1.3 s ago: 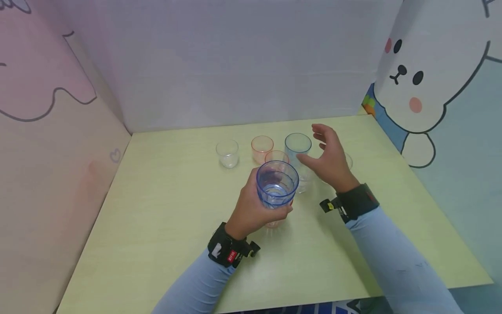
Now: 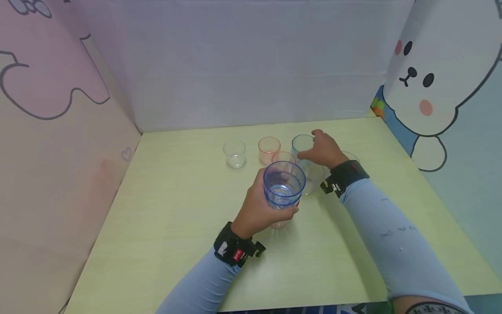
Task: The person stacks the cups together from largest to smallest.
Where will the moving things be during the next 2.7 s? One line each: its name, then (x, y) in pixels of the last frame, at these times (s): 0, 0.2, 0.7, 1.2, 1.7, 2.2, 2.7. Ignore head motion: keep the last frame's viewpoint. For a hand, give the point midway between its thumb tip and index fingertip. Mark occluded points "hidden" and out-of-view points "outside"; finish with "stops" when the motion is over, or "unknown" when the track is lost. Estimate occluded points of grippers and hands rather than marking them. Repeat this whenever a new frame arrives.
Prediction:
blue plastic cup: (304, 149) (303, 149) (307, 140) (313, 135) (319, 136) (319, 131) (315, 128)
right hand: (305, 144) (303, 146) (308, 134) (312, 129) (316, 124) (314, 119) (309, 117)

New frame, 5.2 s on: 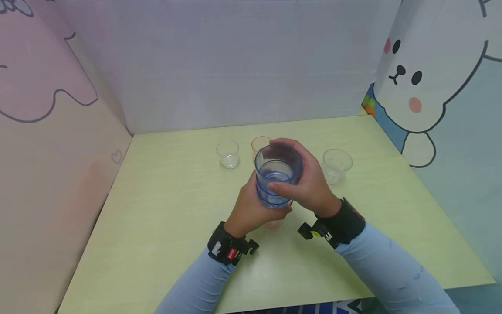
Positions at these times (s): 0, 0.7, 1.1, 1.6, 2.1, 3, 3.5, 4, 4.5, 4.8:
right hand: (269, 164) (270, 169) (280, 163) (307, 154) (338, 155) (353, 157) (346, 158) (339, 158) (332, 160) (332, 159)

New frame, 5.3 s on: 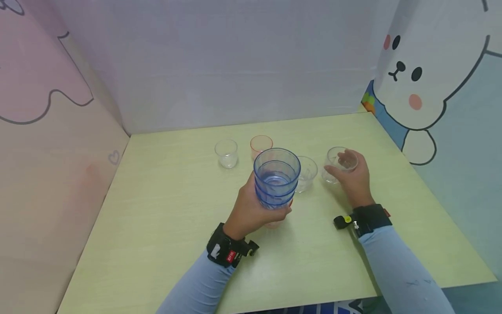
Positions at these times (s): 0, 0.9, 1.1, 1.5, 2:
large clear plastic cup: (339, 165) (345, 156) (345, 152) (341, 147) (337, 140)
right hand: (335, 157) (340, 145) (340, 141) (336, 134) (335, 123)

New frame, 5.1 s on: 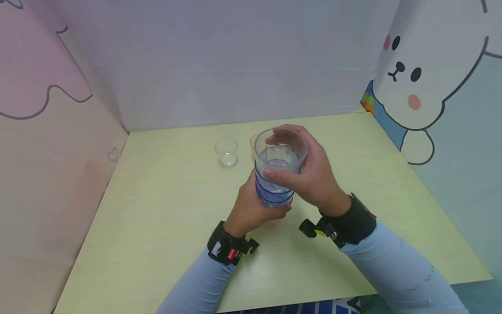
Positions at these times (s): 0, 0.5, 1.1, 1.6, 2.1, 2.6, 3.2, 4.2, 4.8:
right hand: (271, 152) (270, 156) (271, 158) (281, 152) (303, 147) (314, 147) (316, 154) (306, 162) (302, 164)

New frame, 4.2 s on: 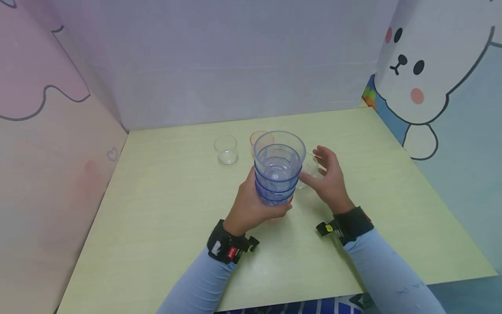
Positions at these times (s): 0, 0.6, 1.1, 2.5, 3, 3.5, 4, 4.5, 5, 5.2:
large clear plastic cup: (307, 170) (308, 169) (308, 169) (309, 169) (311, 167) (314, 164) (316, 161) (320, 157) (325, 153) (326, 153)
right hand: (306, 159) (302, 161) (300, 162) (301, 162) (305, 161) (308, 156) (310, 152) (315, 147) (320, 142) (321, 140)

